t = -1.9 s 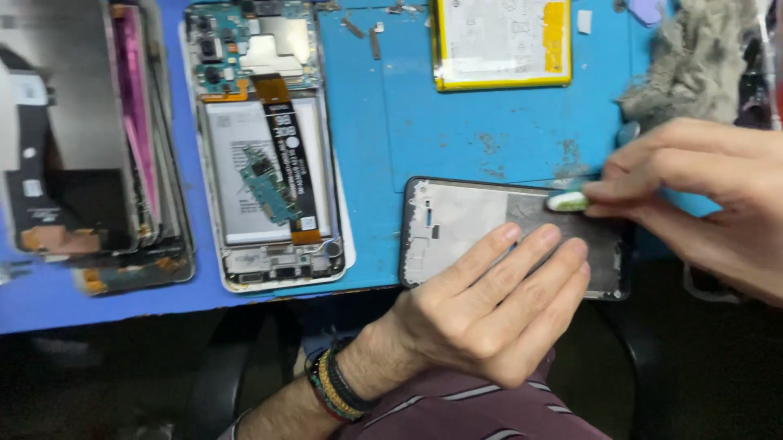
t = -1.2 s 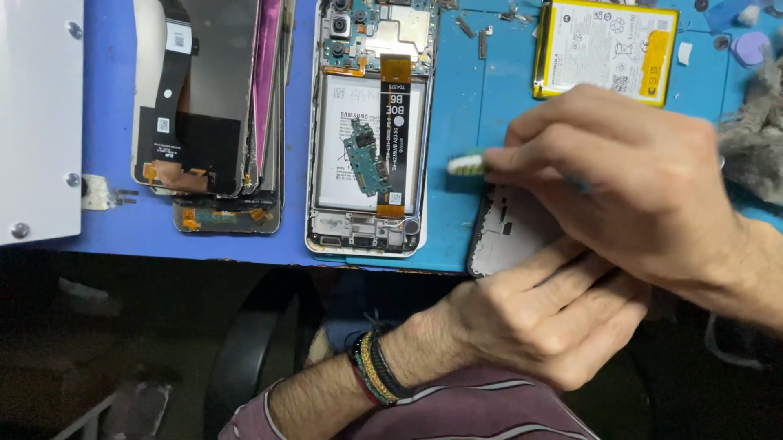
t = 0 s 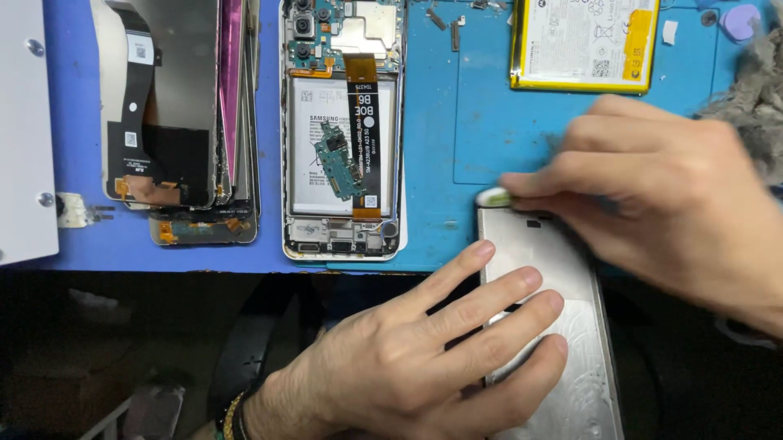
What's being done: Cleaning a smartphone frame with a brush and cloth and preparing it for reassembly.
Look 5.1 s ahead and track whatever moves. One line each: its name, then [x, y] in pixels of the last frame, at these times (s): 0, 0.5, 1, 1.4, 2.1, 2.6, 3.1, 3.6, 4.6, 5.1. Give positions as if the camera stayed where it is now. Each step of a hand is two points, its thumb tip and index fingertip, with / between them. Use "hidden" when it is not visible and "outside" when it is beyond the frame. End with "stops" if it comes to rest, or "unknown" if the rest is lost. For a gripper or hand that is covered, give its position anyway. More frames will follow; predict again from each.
black and silver smartphone frame: [551, 324] [550, 328] [547, 334] [552, 330] [614, 236] outside [739, 160] [662, 230] [612, 267] [623, 234]
green and white toothbrush: [497, 198] [454, 185] [454, 191] [488, 193] [718, 245] [782, 223] outside outside outside outside
left hand: [529, 377]/[555, 344] [524, 371]/[551, 342] [525, 355]/[548, 334] [524, 350]/[550, 331] [647, 286]/[676, 240] [694, 317]/outside [675, 207]/[660, 96] [635, 282]/[621, 201] [644, 384]/[634, 237] [669, 337]/[613, 229]
right hand: [538, 199]/[528, 193] [494, 185]/[478, 181] [488, 191]/[482, 188] [524, 193]/[518, 190] [749, 272]/[723, 245] outside outside outside [662, 221]/[648, 201] [677, 202]/[661, 175]

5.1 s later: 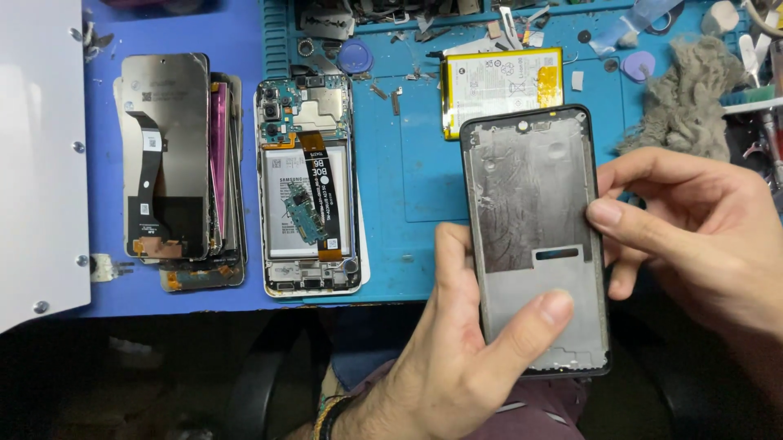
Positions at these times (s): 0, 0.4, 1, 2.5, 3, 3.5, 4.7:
black and silver smartphone frame: [535, 242] [551, 233] [511, 196] stops
gray cleaning cloth: [683, 104] [683, 104] [683, 104] hidden hidden [358, 351] [398, 329]
left hand: [549, 312]/[522, 238] [538, 313]/[430, 159] [533, 303]/[509, 167] unknown
right hand: [602, 215]/[590, 194] [564, 194]/[540, 174] [687, 125]/[762, 18] unknown

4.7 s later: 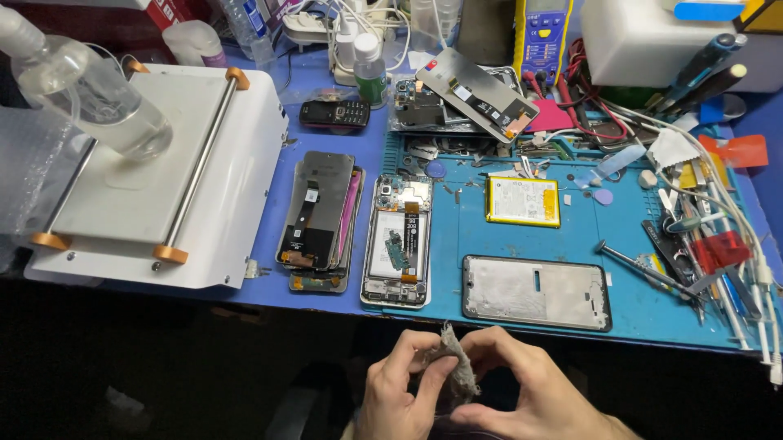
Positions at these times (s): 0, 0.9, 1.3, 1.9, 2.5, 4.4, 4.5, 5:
gray cleaning cloth: [453, 364] [475, 385] [484, 392] [392, 397] [321, 384] [330, 374] [353, 374] [543, 429]
clear spray bottle: [92, 98] [92, 98] [92, 98] [92, 98] [101, 113] hidden hidden hidden
left hand: [449, 365]/[443, 348] [452, 403]/[421, 340] [457, 412]/[449, 383] [400, 397]/[396, 391] [294, 393]/[299, 377] [305, 384]/[313, 367] [331, 391]/[338, 374] [544, 393]/[536, 389]
right hand: [459, 416]/[460, 364] [507, 406]/[517, 379] [524, 404]/[520, 357] [455, 290]/[432, 259] [1, 111]/[52, 109] [274, 244]/[262, 205] [295, 296]/[283, 246] [563, 419]/[555, 415]

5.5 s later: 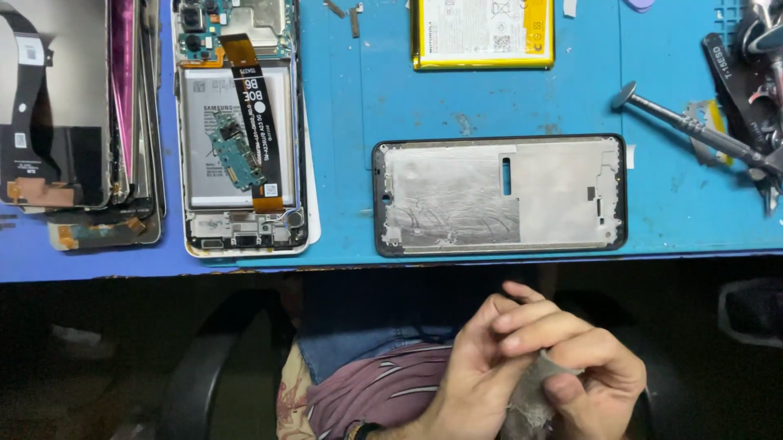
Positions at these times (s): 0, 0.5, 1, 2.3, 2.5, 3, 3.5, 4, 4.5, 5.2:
black and silver smartphone frame: [499, 196] [499, 196] [511, 182] [506, 171] [508, 169] [506, 167] [488, 194] [484, 197] [494, 207] [518, 192]
gray cleaning cloth: [536, 391] [506, 338] [545, 212] [446, 213] [430, 217] [441, 207] [429, 160] [430, 148] [449, 154] [537, 188]
left hand: [536, 347]/[523, 326] [511, 367]/[515, 357] [415, 255]/[418, 249] [408, 268]/[410, 267] [407, 266]/[410, 266] [405, 265]/[410, 268] [417, 269]/[403, 276] [417, 274]/[395, 282] [422, 254]/[407, 286] [426, 254]/[412, 289]
right hand: [557, 378]/[550, 372] [490, 385]/[522, 359] [562, 260]/[515, 227] [471, 231]/[423, 209] [460, 241]/[407, 219] [471, 236]/[415, 211] [442, 177]/[399, 153] [460, 190]/[406, 153] [481, 204]/[437, 153] [551, 226]/[509, 187]

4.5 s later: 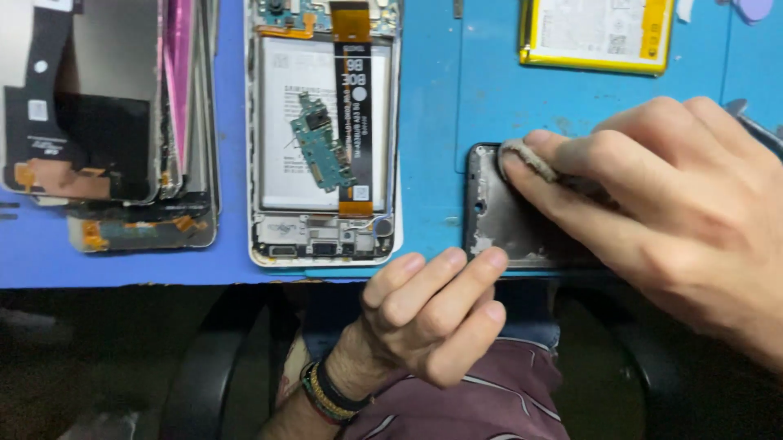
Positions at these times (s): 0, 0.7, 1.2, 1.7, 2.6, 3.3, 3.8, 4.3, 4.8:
black and silver smartphone frame: [569, 220] [598, 205] [602, 204] [598, 205] [584, 209] [569, 211] [570, 211] [561, 205] [557, 209]
gray cleaning cloth: [536, 161] [634, 206] [656, 222] [704, 223] [683, 164] [643, 166] [650, 170] [703, 178] [739, 205]
left hand: [495, 269]/[492, 310] [500, 270]/[499, 314] [501, 268]/[502, 315] [499, 266]/[503, 314] [493, 269]/[503, 311] [500, 266]/[541, 267] [506, 269]/[543, 266] [493, 262]/[535, 267] [488, 265]/[533, 271]
right hand: [569, 219]/[523, 159] [643, 248]/[603, 203] [678, 257]/[625, 219] [678, 278]/[634, 241] [702, 232]/[650, 181] [675, 198]/[634, 151] [690, 221]/[650, 159] [734, 230]/[696, 160] [748, 253]/[721, 194]

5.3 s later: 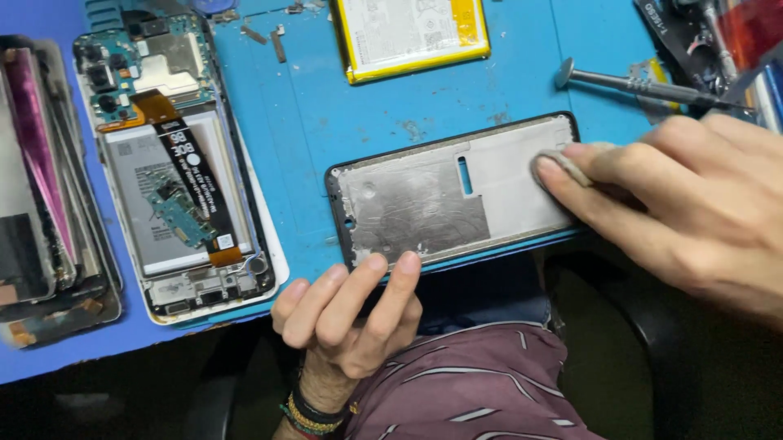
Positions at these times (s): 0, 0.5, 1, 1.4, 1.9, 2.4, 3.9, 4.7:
gray cleaning cloth: [566, 167] [587, 173] [622, 172] [591, 182] [605, 186] [619, 182] [601, 189] [596, 189]
left hand: [392, 263]/[417, 261] [396, 265]/[415, 262] [397, 264]/[416, 261] [395, 268]/[412, 262] [392, 263]/[415, 261] [390, 262]/[415, 261] [535, 227]/[552, 210] [536, 232]/[552, 211]
right hand: [607, 219]/[550, 175] [609, 214]/[552, 181] [619, 222]/[559, 194] [608, 230]/[544, 200] [616, 242]/[554, 210] [624, 232]/[561, 206] [605, 233]/[566, 202] [593, 226]/[556, 197]

